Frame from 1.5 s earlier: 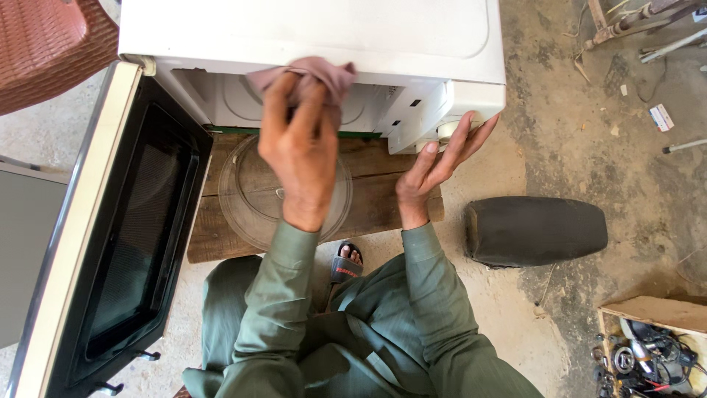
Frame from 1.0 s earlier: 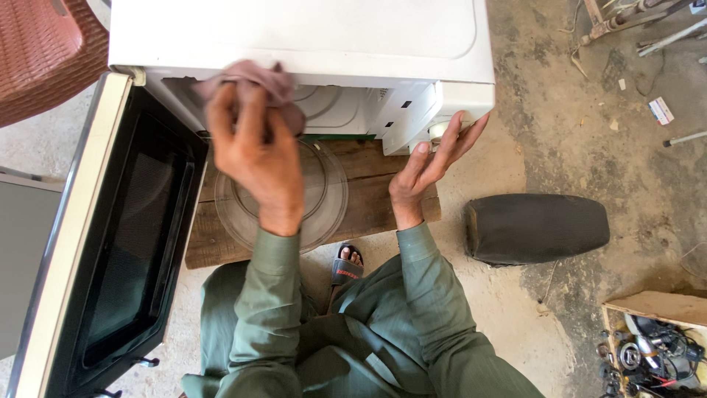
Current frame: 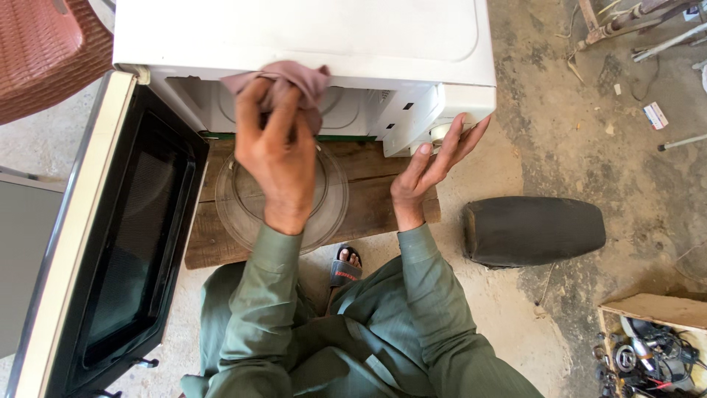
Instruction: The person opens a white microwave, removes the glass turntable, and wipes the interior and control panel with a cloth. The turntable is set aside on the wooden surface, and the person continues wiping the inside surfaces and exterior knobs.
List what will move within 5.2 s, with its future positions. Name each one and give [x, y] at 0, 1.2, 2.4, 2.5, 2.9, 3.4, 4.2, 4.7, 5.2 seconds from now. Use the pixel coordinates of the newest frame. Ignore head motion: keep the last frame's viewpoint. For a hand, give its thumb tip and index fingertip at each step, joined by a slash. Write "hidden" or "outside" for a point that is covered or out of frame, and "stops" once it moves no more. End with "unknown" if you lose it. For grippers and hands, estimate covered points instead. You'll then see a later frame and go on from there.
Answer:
mauve cleaning cloth: [283, 84] [388, 92] [317, 108] [318, 110] [301, 113] [249, 111] [284, 112] [305, 113] [238, 106]
left hand: [302, 97]/[294, 87] [400, 118]/[401, 97] [302, 149]/[302, 137] [301, 151]/[298, 142] [290, 161]/[286, 139] [294, 162]/[290, 148] [288, 159]/[291, 150] [287, 161]/[288, 149] [292, 155]/[290, 150]
right hand: [429, 146]/[463, 115] [430, 148]/[464, 116] [317, 130]/[319, 104] [318, 130]/[317, 106] [319, 133]/[300, 120] [270, 129]/[257, 121] [237, 96]/[243, 79] [318, 130]/[305, 114] [256, 124]/[240, 108]

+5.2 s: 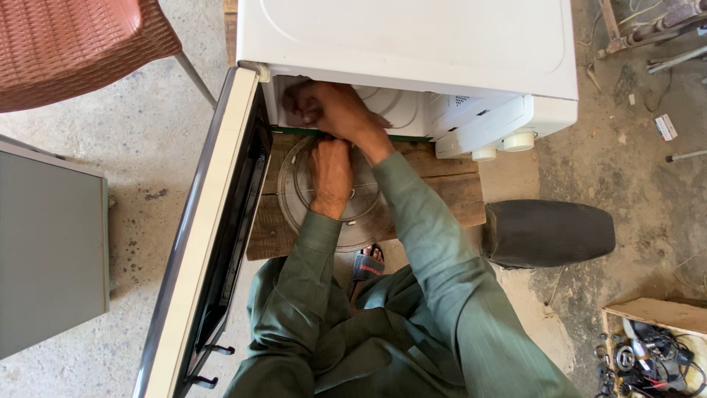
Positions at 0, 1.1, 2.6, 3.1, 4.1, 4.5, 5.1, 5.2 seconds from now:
mauve cleaning cloth: [300, 103] [317, 98] hidden hidden [451, 108] [473, 121] [421, 144] [429, 131]
right hand: [315, 121]/[302, 105] [327, 116]/[324, 101] [389, 76]/[395, 69] [388, 77]/[392, 68] [413, 113]/[416, 88] [452, 130]/[457, 113] [430, 130]/[424, 111] [462, 131]/[436, 119]

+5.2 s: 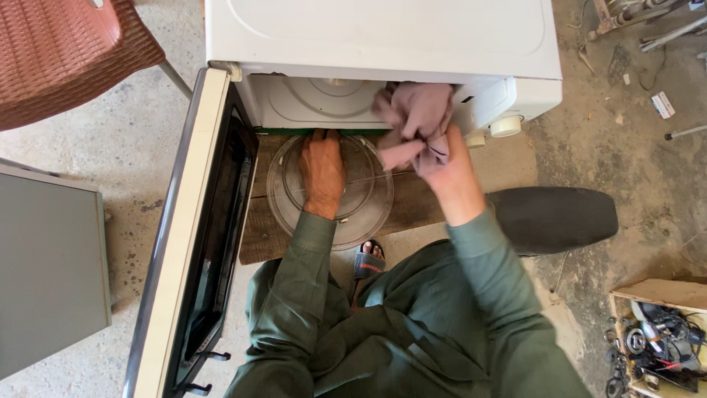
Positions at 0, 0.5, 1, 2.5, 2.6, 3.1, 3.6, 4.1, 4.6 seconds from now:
mauve cleaning cloth: [415, 122] [377, 108] [310, 107] [272, 98] [272, 96] [275, 93] [280, 91] [363, 98] [330, 100]
left hand: [333, 147]/[333, 131] [335, 151]/[336, 144] [336, 147]/[329, 142] [344, 148]/[340, 156] [345, 146]/[339, 154] [337, 144]/[338, 152] [338, 145]/[337, 148] [342, 157]/[335, 145] [332, 135]/[314, 153]
right hand: [449, 119]/[422, 108] [432, 86]/[409, 69] [360, 60]/[319, 54] [267, 102]/[270, 87] [270, 99]/[272, 85] [292, 84]/[289, 72] [286, 98]/[275, 76] [368, 117]/[363, 101] [334, 122]/[326, 84]

